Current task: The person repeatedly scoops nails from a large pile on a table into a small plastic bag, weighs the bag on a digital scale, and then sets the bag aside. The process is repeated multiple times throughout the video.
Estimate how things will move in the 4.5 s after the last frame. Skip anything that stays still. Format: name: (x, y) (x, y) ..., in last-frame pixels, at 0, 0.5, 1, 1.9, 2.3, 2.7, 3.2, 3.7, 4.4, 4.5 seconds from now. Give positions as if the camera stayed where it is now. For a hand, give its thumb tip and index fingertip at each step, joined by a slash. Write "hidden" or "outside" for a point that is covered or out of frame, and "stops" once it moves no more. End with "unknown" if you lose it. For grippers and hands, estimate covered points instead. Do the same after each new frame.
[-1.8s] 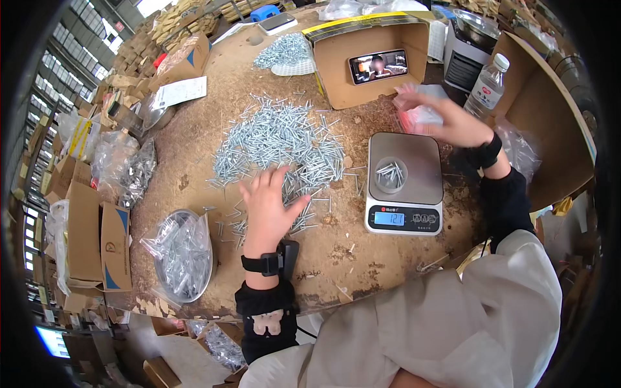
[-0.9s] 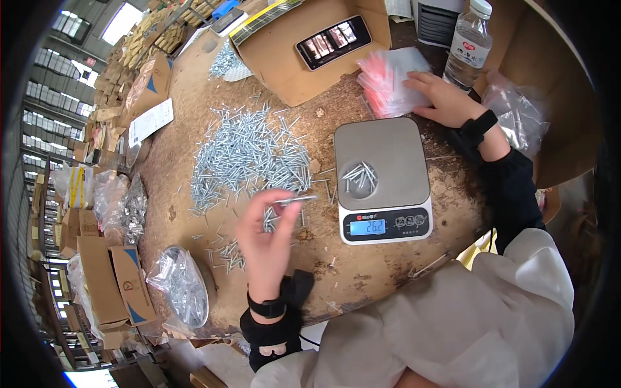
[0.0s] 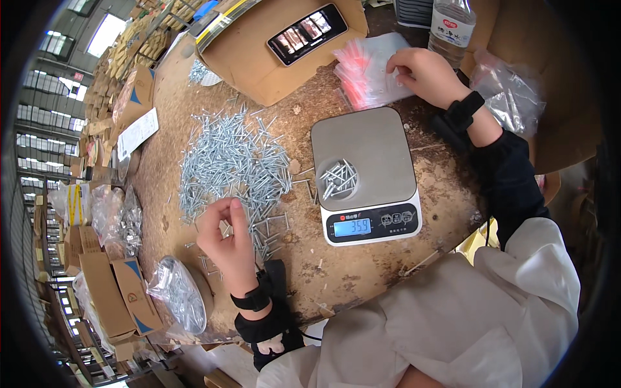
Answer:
small clear zip bag: (388, 81) (368, 97) (362, 114) (350, 219) (348, 225) (364, 274) (348, 249) (343, 264) (315, 243) (312, 242)
left hand: (234, 202)/(235, 204) (331, 206)/(321, 192) (332, 203)/(332, 193) (357, 245)/(348, 228) (361, 250)/(351, 249) (377, 268)/(377, 253) (339, 239)/(327, 255) (377, 275)/(360, 230) (344, 245)/(324, 221) (340, 241)/(320, 219)
right hand: (405, 81)/(393, 70) (382, 106)/(365, 99) (381, 124)/(360, 116) (376, 243)/(352, 237) (377, 243)/(353, 237) (374, 261)/(368, 255) (379, 254)/(371, 247) (374, 263)/(365, 259) (366, 205)/(325, 160) (367, 205)/(326, 158)

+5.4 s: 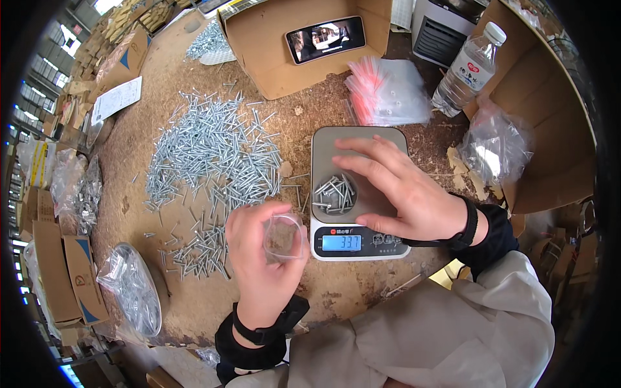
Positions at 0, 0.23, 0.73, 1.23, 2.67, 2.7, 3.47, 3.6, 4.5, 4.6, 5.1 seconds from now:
small clear plastic cup: (335, 194) (335, 194) (349, 200) (393, 254) (365, 170) stops
small clear zip bag: (284, 238) (284, 238) (288, 233) (354, 257) hidden hidden (379, 270) (381, 270) (129, 283) (126, 274) hidden
bunch of silver nails: (335, 194) (335, 194) (346, 199) (365, 255) hidden hidden hidden (381, 271) (133, 287) hidden hidden
left hand: (295, 230)/(281, 206) (295, 229)/(281, 206) (299, 230)/(289, 205) (384, 268)/(377, 227) (369, 278)/(363, 205) (375, 286)/(371, 209) (381, 288)/(378, 285) (381, 292)/(380, 290) (116, 282)/(119, 284) (135, 280)/(134, 282) (252, 193)/(239, 166)
right hand: (366, 217)/(339, 158) (365, 219)/(338, 160) (366, 224)/(358, 196) (389, 274)/(353, 211) (380, 251)/(366, 211) (379, 259)/(364, 219) (385, 280)/(394, 277) (387, 285)/(395, 282) (398, 248)/(399, 246) (390, 236)/(388, 237) (380, 204)/(369, 154)

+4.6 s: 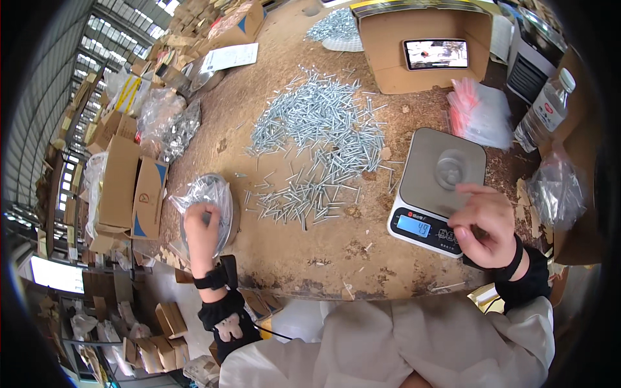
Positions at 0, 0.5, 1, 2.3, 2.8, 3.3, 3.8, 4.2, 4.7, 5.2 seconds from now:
small clear plastic cup: (451, 170) (451, 170) (451, 170) (440, 200) (440, 203) (441, 204) (437, 205) (441, 213) (443, 189) (443, 189)
bunch of silver nails: hidden hidden (346, 148) (442, 197) (441, 202) (441, 202) (438, 205) (441, 211) (444, 190) (444, 190)
left hand: (210, 207)/(208, 209) (351, 164)/(348, 138) (349, 157)/(347, 147) (378, 160)/(370, 138) (348, 166)/(342, 154) (340, 162)/(338, 154) (402, 181)/(394, 165) (435, 214)/(434, 206) (332, 144)/(324, 140) (310, 149)/(307, 143)
right hand: (457, 225)/(455, 225) (455, 200)/(457, 154) (450, 204)/(454, 151) (436, 224)/(438, 162) (436, 228)/(436, 165) (435, 229)/(436, 167) (432, 233)/(433, 172) (432, 233)/(431, 175) (448, 206)/(451, 136) (494, 137)/(490, 124)

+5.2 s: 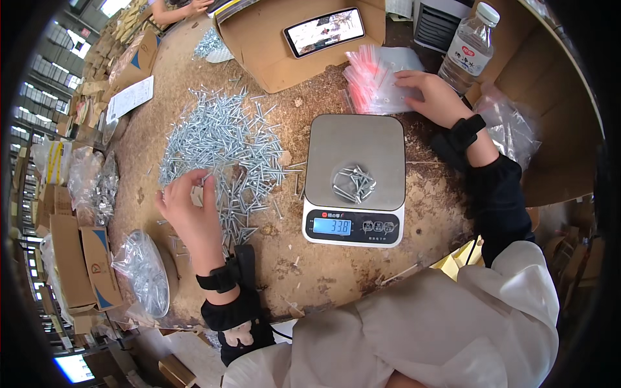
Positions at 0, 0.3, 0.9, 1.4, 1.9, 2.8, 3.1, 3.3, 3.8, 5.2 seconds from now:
small clear plastic cup: (353, 183) (353, 183) (353, 183) (353, 183) (353, 183) (353, 183) (356, 180) (356, 187) (376, 248) (351, 162)
small clear zip bag: hidden (400, 83) (345, 219) (350, 205) (355, 266) (316, 241) (309, 230) (326, 233) (359, 252) (371, 246)
bunch of silver nails: (354, 183) (354, 183) (354, 183) (354, 183) (354, 183) (354, 183) (357, 182) (355, 187) (362, 251) (371, 244)
left hand: (209, 180)/(204, 175) (209, 178)/(194, 165) (365, 261)/(346, 246) (349, 238)/(348, 233) (355, 254)/(360, 256) (354, 250)/(333, 224) (341, 234)/(320, 215) (349, 241)/(334, 221) (382, 267)/(375, 229) (349, 265)/(345, 250)
right hand: (409, 98)/(402, 87) (409, 89)/(409, 83) (375, 237)/(358, 234) (370, 232)/(350, 227) (369, 255)/(367, 247) (364, 210)/(346, 153) (367, 210)/(330, 145) (370, 211)/(326, 151) (371, 273)/(331, 194) (393, 265)/(400, 252)

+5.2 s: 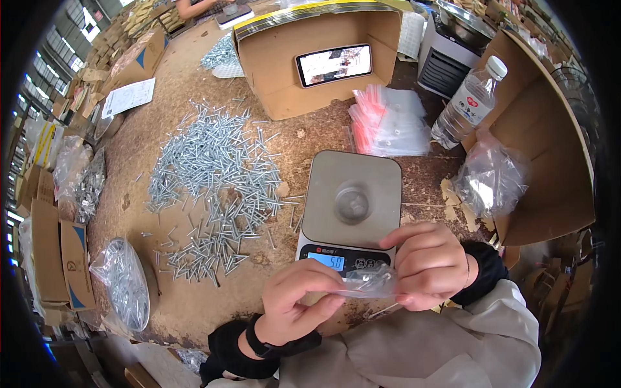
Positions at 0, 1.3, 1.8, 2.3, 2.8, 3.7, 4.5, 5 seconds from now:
small clear zip bag: (368, 283) (358, 303) (346, 306) (366, 305) (377, 282) hidden hidden hidden
bunch of silver nails: (368, 281) (358, 303) (351, 303) (366, 307) (377, 289) hidden hidden hidden
left hand: (344, 300)/(342, 286) (346, 308)/(342, 305) (353, 303)/(350, 298) (356, 305)/(354, 305) (323, 292)/(326, 276) (108, 284)/(106, 282) (249, 200)/(266, 175) (244, 202)/(250, 184)
right hand: (389, 302)/(395, 290) (373, 305)/(375, 303) (368, 305)/(372, 296) (367, 307)/(375, 300) (428, 276)/(415, 280) (372, 284)/(361, 273) (367, 237)/(367, 180) (369, 233)/(364, 180)

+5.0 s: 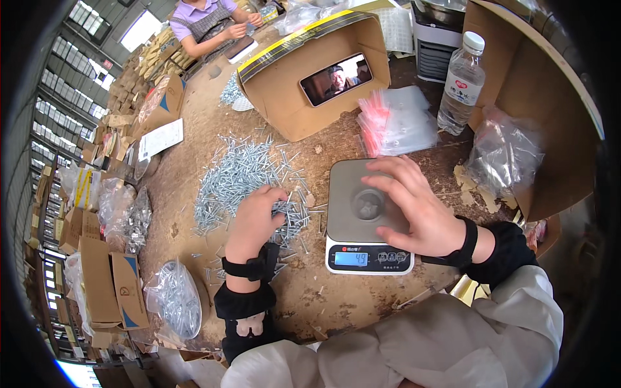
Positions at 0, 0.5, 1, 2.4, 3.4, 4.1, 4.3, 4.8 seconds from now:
small clear plastic cup: (369, 205) (369, 205) (363, 224) (362, 216) stops
small clear zip bag: hidden hidden hidden hidden (406, 127) (360, 270) (362, 274) (350, 288)
bunch of silver nails: (280, 207) (262, 195) (360, 226) (359, 218) stops
left hand: (279, 217)/(281, 200) (267, 204)/(263, 189) (358, 235)/(359, 216) (257, 229)/(253, 226) (266, 235)/(257, 223) (355, 291)/(348, 269) (357, 290)/(354, 285) (361, 300)/(353, 294)
right hand: (385, 229)/(368, 182) (383, 227)/(365, 180) (368, 243)/(352, 202) (407, 197)/(435, 189) (407, 132)/(420, 129) (377, 275)/(387, 274) (375, 284)/(385, 279) (360, 291)/(353, 289)

